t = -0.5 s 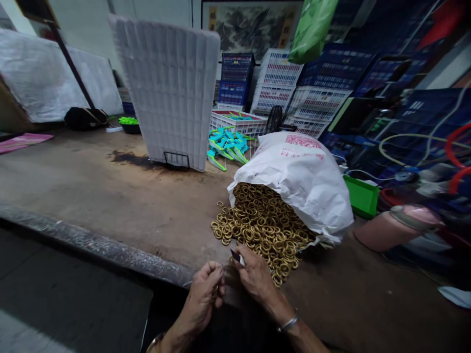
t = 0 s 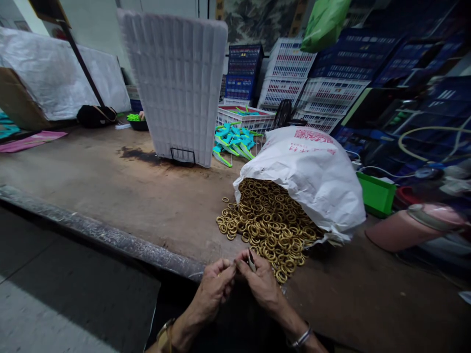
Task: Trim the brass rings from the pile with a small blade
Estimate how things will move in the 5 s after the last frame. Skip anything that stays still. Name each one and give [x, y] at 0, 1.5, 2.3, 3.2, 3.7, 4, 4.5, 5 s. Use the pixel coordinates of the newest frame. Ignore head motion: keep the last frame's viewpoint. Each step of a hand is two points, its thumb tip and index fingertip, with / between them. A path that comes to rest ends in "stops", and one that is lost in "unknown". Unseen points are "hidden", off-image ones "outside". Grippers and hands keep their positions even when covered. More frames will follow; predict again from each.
small blade with white handle: [251, 260] [246, 267] [241, 265] [235, 234] [258, 246] [257, 251] [255, 253] [257, 254]
brass ring: [234, 265] [234, 266] [235, 275] hidden hidden hidden hidden hidden
brass ring: hidden hidden hidden hidden [245, 248] [242, 261] [243, 262] [242, 257]
brass ring: hidden hidden hidden hidden [246, 257] [248, 273] [250, 275] hidden
handful of brass rings: hidden hidden hidden [211, 280] [220, 261] [222, 261] [226, 261] [229, 261]
left hand: [236, 263]/[234, 274] [233, 264]/[230, 276] [235, 274]/[231, 288] [214, 257]/[216, 267] [235, 254]/[233, 254] [242, 257]/[248, 251] [239, 262]/[245, 263] [241, 256]/[243, 261]
right hand: [237, 260]/[237, 267] [242, 267]/[239, 276] [249, 272]/[242, 270] [239, 237]/[235, 232] [244, 243]/[246, 252] [244, 259]/[250, 265] [245, 261]/[249, 268] [245, 250]/[247, 262]

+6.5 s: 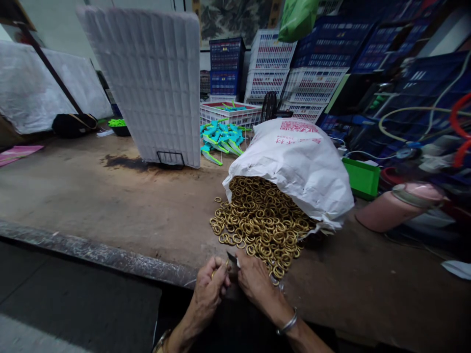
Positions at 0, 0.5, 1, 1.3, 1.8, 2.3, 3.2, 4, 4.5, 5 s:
small blade with white handle: [235, 260] [238, 256] [238, 266] [240, 257] [240, 259] [237, 271] [233, 243] [243, 244] [249, 250] [249, 253]
brass ring: hidden hidden hidden hidden hidden hidden hidden [235, 246] [232, 259] [236, 260]
handful of brass rings: hidden [215, 284] hidden hidden hidden hidden [214, 291] [214, 273] [216, 266] [222, 270]
left hand: [229, 264]/[227, 278] [219, 256]/[222, 269] [220, 262]/[220, 269] [228, 264]/[225, 275] [226, 264]/[224, 273] [223, 263]/[223, 269] [215, 266]/[220, 275] [219, 254]/[219, 257] [232, 258]/[228, 264] [236, 262]/[236, 265]
right hand: [245, 267]/[237, 263] [224, 258]/[226, 275] [225, 263]/[231, 275] [227, 256]/[231, 277] [228, 261]/[231, 267] [237, 273]/[230, 275] [241, 248]/[237, 241] [237, 243]/[236, 250] [234, 255]/[240, 263] [235, 257]/[240, 262]

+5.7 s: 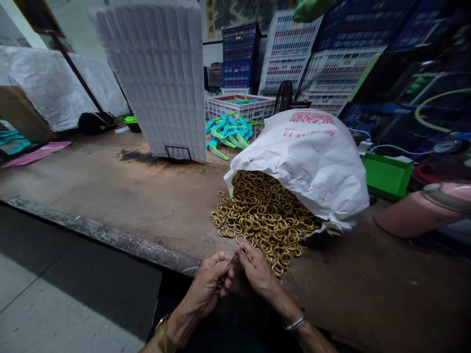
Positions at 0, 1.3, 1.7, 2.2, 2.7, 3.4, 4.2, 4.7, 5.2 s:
small blade with white handle: [247, 255] [227, 236] [245, 255] [246, 264] [248, 256] [241, 270] [238, 260] [223, 233] [227, 231]
brass ring: hidden hidden [231, 255] [230, 265] [231, 262] [229, 263] [229, 272] hidden hidden
handful of brass rings: [220, 282] [205, 281] [209, 263] [214, 264] [215, 265] [213, 268] [211, 280] hidden hidden
left hand: [233, 260]/[231, 265] [214, 261]/[216, 262] [224, 255]/[220, 262] [230, 257]/[231, 259] [232, 260]/[229, 269] [226, 261]/[224, 271] [228, 274]/[226, 283] [228, 300]/[221, 318] unknown
right hand: [239, 252]/[237, 259] [236, 242]/[231, 234] [235, 253]/[235, 261] [234, 263]/[236, 271] [234, 256]/[238, 265] [240, 273]/[232, 271] [248, 267]/[239, 262] [229, 238]/[227, 230] [233, 237]/[228, 234]

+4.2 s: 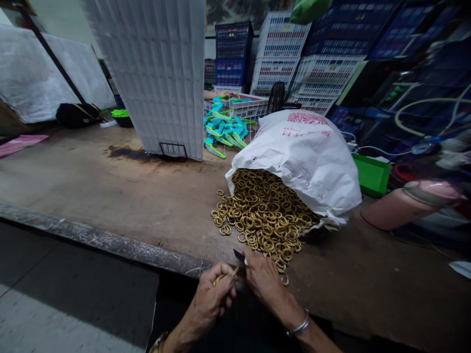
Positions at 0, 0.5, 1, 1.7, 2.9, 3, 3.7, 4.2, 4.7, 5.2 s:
small blade with white handle: [241, 258] [225, 232] [229, 230] [249, 254] [233, 250] [229, 241] [230, 237] [247, 250] [248, 252] [236, 266]
brass ring: hidden hidden hidden [233, 265] [230, 264] [222, 262] hidden hidden hidden hidden
brass ring: hidden hidden [220, 235] [220, 235] [220, 235] [220, 235] [223, 244] [230, 264] [232, 263] [228, 264]
left hand: [236, 274]/[234, 283] [232, 298]/[226, 318] unknown
right hand: [252, 264]/[242, 260] [231, 236]/[229, 228] [235, 235]/[230, 232] [235, 257]/[236, 264] [239, 256]/[233, 252] [234, 247]/[229, 242] [226, 242]/[226, 242] [231, 257]/[234, 262] [235, 253]/[236, 267] [245, 274]/[232, 269]

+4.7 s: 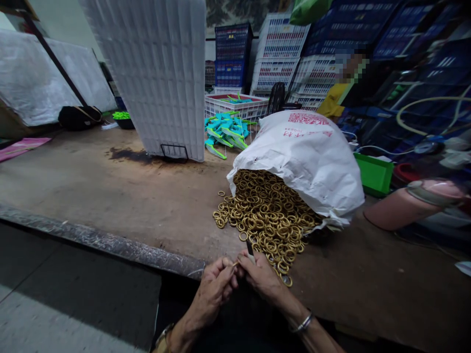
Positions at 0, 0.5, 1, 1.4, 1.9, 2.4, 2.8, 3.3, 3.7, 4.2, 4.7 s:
small blade with white handle: [250, 253] [238, 268] [244, 264] [301, 287] [291, 275] [293, 269] [294, 263] [294, 258] [293, 261] [284, 264] [284, 264]
brass ring: [235, 265] [230, 266] [236, 279] hidden hidden hidden hidden hidden hidden hidden hidden
left hand: [234, 264]/[235, 277] [234, 262]/[230, 274] [237, 282]/[236, 297] [245, 271]/[250, 282] [254, 271]/[253, 282] [273, 273]/[274, 264] [274, 267]/[274, 275] [276, 256]/[275, 265] [276, 259]/[273, 269] [272, 269]/[270, 278] [266, 268]/[261, 275]
right hand: [237, 255]/[238, 269] [248, 275]/[235, 270] [258, 277]/[247, 269] [294, 283]/[295, 278] [293, 280]/[291, 275] unknown

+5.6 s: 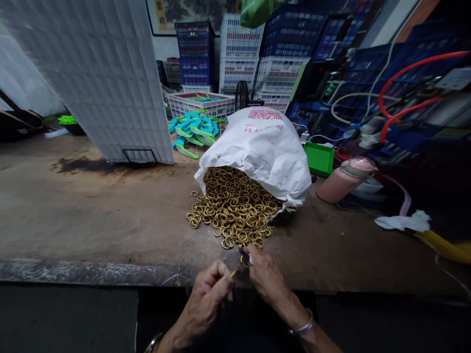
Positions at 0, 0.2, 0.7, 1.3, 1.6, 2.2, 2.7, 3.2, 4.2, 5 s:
small blade with white handle: [247, 256] [269, 261] [248, 261] [243, 263] [241, 256] [240, 262] [232, 267] [236, 256] [232, 250] [231, 248]
brass ring: [244, 260] [244, 260] [237, 260] [227, 261] [227, 262] [226, 260] [222, 263] [220, 269] hidden hidden
handful of brass rings: hidden [208, 282] [210, 275] hidden hidden hidden hidden hidden [200, 258] hidden
left hand: [230, 272]/[226, 284] [217, 259]/[222, 271] [215, 254]/[216, 264] [227, 261]/[226, 272] [227, 261]/[227, 273] [222, 259]/[222, 268] [222, 258]/[220, 268] [216, 265]/[216, 276] [213, 249]/[215, 249] [215, 253]/[215, 267]
right hand: [258, 266]/[245, 257] [265, 259]/[260, 257] [254, 265]/[248, 259] [231, 259]/[231, 265] [228, 256]/[230, 265] [232, 259]/[229, 265] [239, 274]/[227, 268] [242, 262]/[233, 257] [221, 249]/[222, 257] [218, 249]/[223, 257]

